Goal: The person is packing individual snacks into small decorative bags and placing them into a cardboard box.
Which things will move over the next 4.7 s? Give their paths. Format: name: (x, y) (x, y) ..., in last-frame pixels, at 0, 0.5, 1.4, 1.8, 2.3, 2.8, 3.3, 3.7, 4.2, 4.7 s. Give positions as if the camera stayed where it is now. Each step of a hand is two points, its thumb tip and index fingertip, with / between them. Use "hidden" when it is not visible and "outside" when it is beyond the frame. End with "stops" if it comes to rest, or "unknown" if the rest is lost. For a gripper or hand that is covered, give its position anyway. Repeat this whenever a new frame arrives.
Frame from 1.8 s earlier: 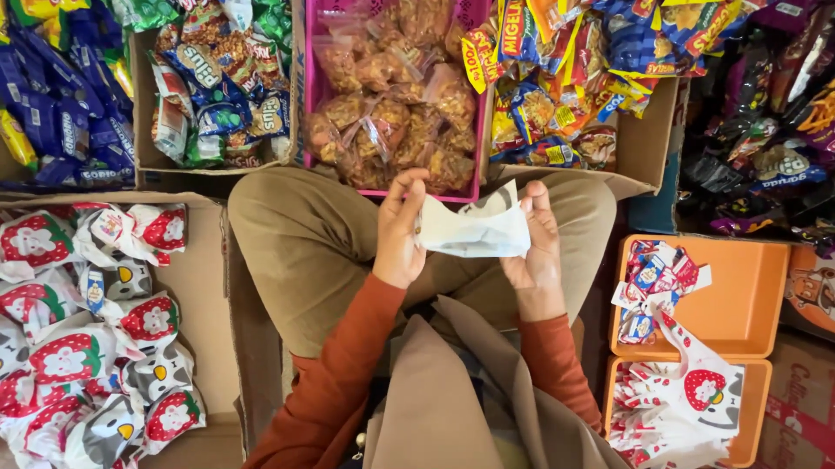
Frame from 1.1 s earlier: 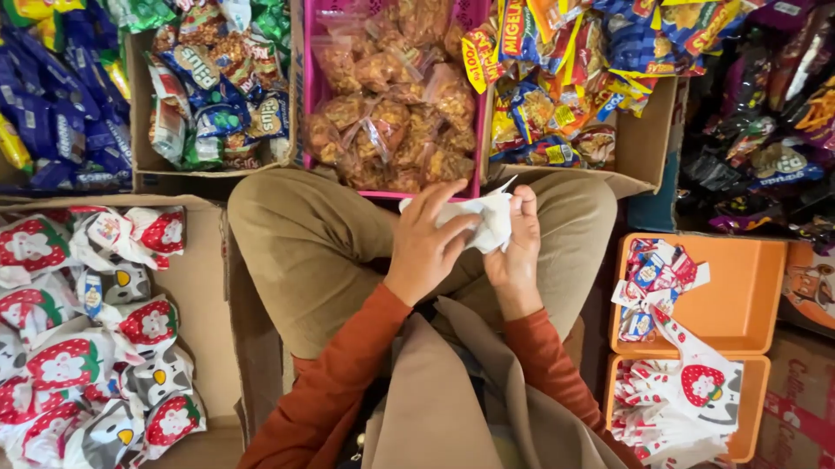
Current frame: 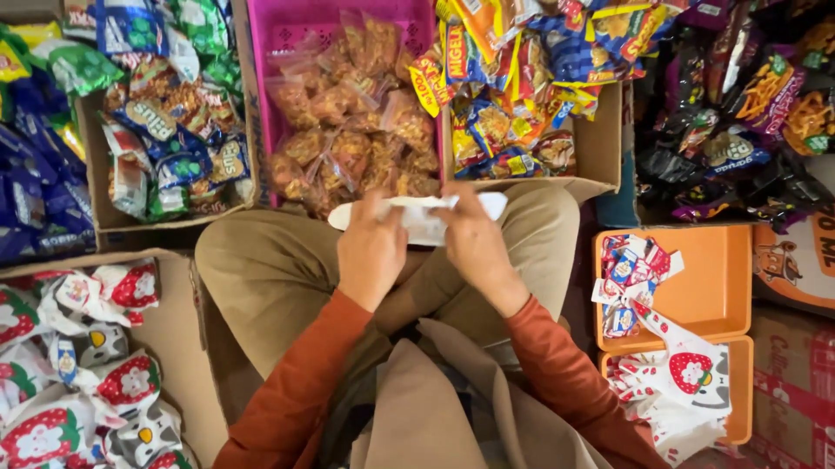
white penguin-print gift bag: (420, 216) (428, 176) (432, 177) (436, 190) (385, 225) (361, 246) (307, 267) (297, 244) (308, 258) (304, 256)
blue and yellow snack packet: (489, 128) (489, 128) (494, 141) (531, 195) (435, 242) (411, 228) (339, 246) (278, 260) (296, 263) (294, 261)
left hand: (401, 224)/(402, 212) (417, 199)/(427, 172) (412, 203)/(420, 170) (432, 216)/(443, 180) (414, 253)/(428, 209) (399, 265)/(407, 225) (337, 284)/(348, 241) (286, 285)/(276, 232) (290, 289)/(294, 242) (289, 280)/(295, 237)
right hand: (451, 223)/(433, 219) (473, 160)/(460, 151) (494, 146)/(506, 129) (564, 179)/(560, 172) (457, 225)/(437, 218) (412, 227)/(413, 211) (344, 276)/(336, 271) (315, 268)/(291, 260) (395, 187)/(371, 168) (386, 189)/(384, 164)

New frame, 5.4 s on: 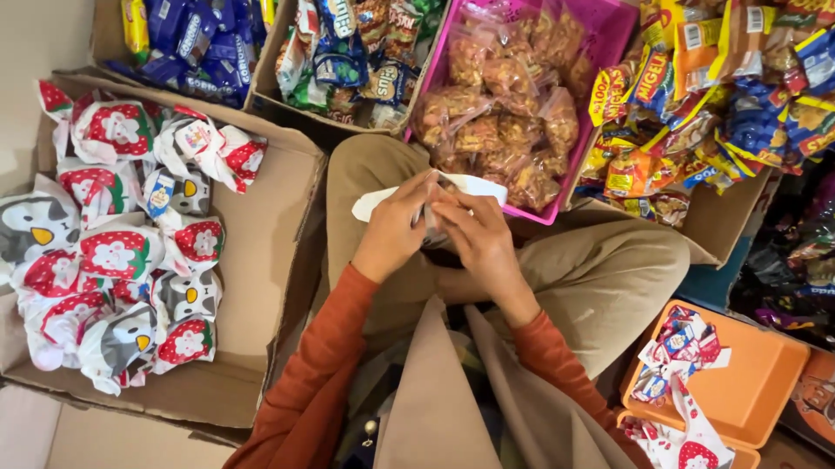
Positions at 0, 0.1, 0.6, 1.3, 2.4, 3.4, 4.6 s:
white penguin-print gift bag: (437, 202) (436, 206) (437, 210) (428, 208) (508, 243) (526, 226) (461, 191)
blue and yellow snack packet: (429, 200) (431, 201) (436, 207) hidden (511, 213) (489, 158) (621, 149)
clear pouch of orange crackers: (436, 211) (431, 216) (482, 195) hidden hidden hidden (514, 170)
left hand: (421, 222)/(440, 183) (416, 217)/(429, 167) (413, 205)/(411, 190) (416, 210)/(412, 198) (483, 222)/(503, 203) (498, 230)/(509, 214) (434, 197)/(439, 177)
right hand: (439, 224)/(434, 206) (437, 218)/(428, 206) (483, 215)/(489, 192) (430, 221)/(432, 199) (542, 223)/(538, 226) (564, 221)/(570, 194) (486, 195)/(496, 156)

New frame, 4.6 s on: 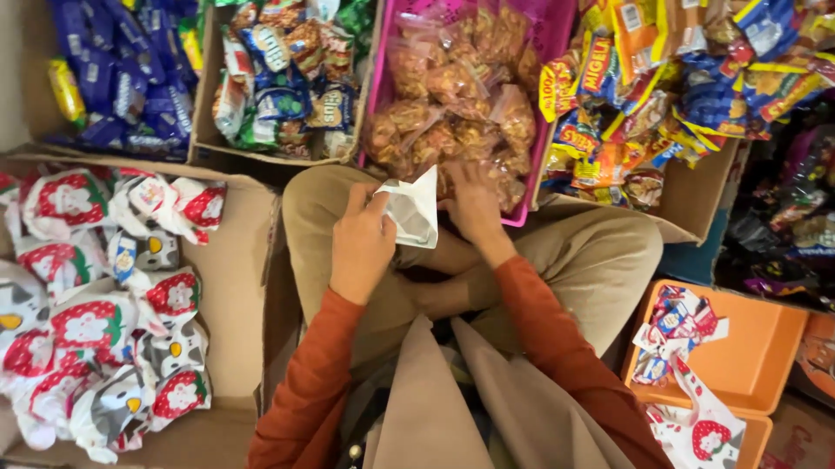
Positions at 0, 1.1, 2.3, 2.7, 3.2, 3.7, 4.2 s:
white penguin-print gift bag: (412, 211) (396, 232) (258, 178) (242, 168) (267, 187) (290, 218) (280, 235)
clear pouch of orange crackers: (470, 176) (406, 250) (255, 176) (238, 166) (262, 189) hidden hidden
blue and white Pilus packet: (331, 107) (331, 107) (331, 107) (320, 90) (328, 119) (300, 233) hidden
left hand: (386, 221)/(389, 200) (397, 259)/(405, 219) (269, 208)/(230, 152) (247, 194)/(216, 135) (266, 214)/(243, 153) (297, 258)/(284, 197) (264, 261)/(254, 198)
right hand: (448, 204)/(449, 165) (415, 244)/(405, 237) (343, 139)/(325, 126) (320, 116)/(315, 99) (324, 135)/(333, 66) (311, 232)/(291, 234) (286, 225)/(281, 220)

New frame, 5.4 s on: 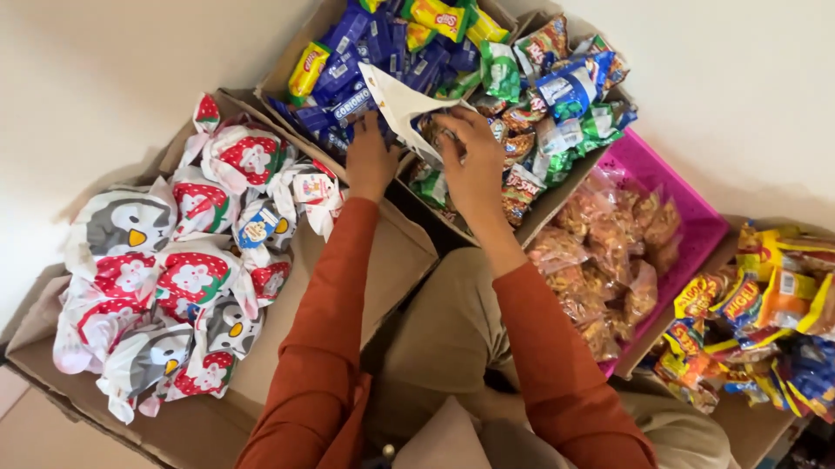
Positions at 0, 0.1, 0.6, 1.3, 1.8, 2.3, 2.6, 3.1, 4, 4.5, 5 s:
white penguin-print gift bag: (411, 115) (410, 117) (480, 224) (595, 411) (574, 399) (566, 416) (565, 413) (583, 415) outside outside outside
dark blue Goriorio cookie packet: (372, 126) (369, 126) (507, 255) (654, 445) (563, 412) (568, 427) (565, 429) (580, 422) hidden hidden hidden
left hand: (391, 150)/(374, 121) (383, 147)/(368, 124) (496, 284)/(489, 263) (590, 392)/(566, 422) (608, 417)/(619, 402) (557, 402)/(581, 370) (559, 414)/(587, 377) (561, 411)/(584, 385) outside outside outside
right hand: (444, 136)/(435, 118) (446, 139)/(437, 123) (519, 262)/(520, 242) (649, 444)/(649, 435) (572, 397)/(575, 400) (587, 435)/(601, 408) (575, 430)/(590, 404) (603, 440)/(617, 412) (710, 458)/(701, 455) outside outside

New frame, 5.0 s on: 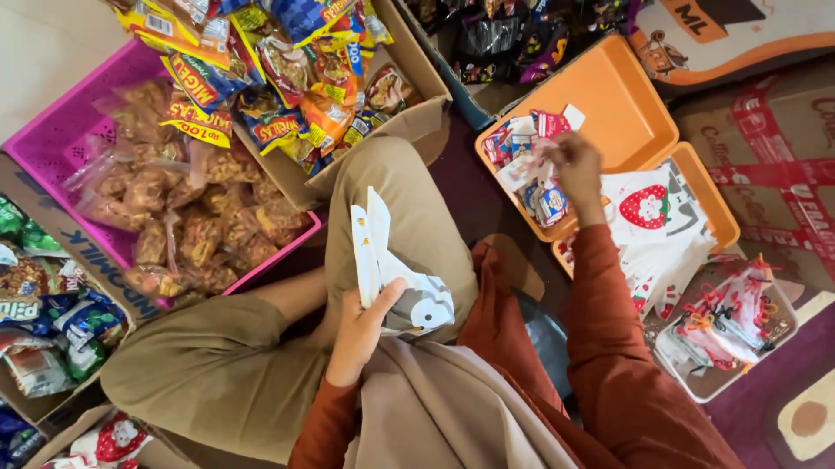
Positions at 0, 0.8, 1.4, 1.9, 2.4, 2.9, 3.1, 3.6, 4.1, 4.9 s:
white penguin-print gift bag: (402, 284) (331, 297) (299, 302) (314, 302) (335, 291) (315, 302) (325, 289) (307, 290) (329, 286) (381, 234)
small printed paper tag: (524, 169) (400, 205) (322, 266) (349, 284) (313, 255) (322, 240) (326, 234) hidden hidden (367, 191)
left hand: (414, 275)/(398, 308) (346, 294)/(350, 303) (304, 297)/(318, 308) (329, 301)/(319, 286) (327, 296)/(329, 301) (305, 293)/(309, 263) (315, 290)/(307, 272) (301, 282)/(291, 277) (302, 281)/(312, 289) (376, 315)/(313, 228)
right hand: (551, 152)/(549, 141) (405, 213)/(401, 194) (337, 273)/(324, 255) (335, 288)/(329, 258) (340, 226)/(341, 230) (317, 305)/(311, 297) (331, 268)/(330, 255) (325, 265)/(309, 284) (346, 260)/(330, 261) (388, 178)/(385, 153)

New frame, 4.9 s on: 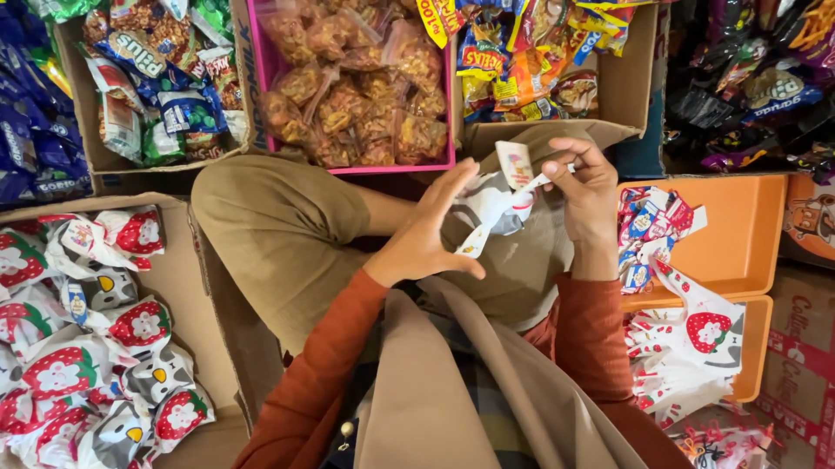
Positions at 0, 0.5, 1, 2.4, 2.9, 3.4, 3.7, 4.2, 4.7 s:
white penguin-print gift bag: (498, 208) (398, 232) outside hidden hidden hidden hidden (19, 277) (19, 277)
small printed paper tag: (514, 163) (406, 182) hidden hidden hidden hidden hidden hidden hidden
white strawberry-print gift bag: (707, 330) (707, 330) (707, 330) (707, 330) (764, 320) (753, 334) (802, 267) (517, 187) (350, 196)
left hand: (486, 280)/(479, 168) (409, 255)/(385, 204) (77, 299)/(26, 307) (281, 180)/(224, 146) (259, 178)/(208, 147) (293, 182)/(246, 142) (398, 189)/(394, 161) (481, 220)/(479, 205) (407, 218)/(413, 198)
right hand: (545, 164)/(557, 140) (572, 129)/(572, 122) (580, 117)/(589, 115) (587, 151)/(588, 145) (699, 294)/(725, 291) (690, 323)/(708, 313) (680, 257)/(689, 239) (482, 186)/(478, 186) (426, 204)/(420, 202)

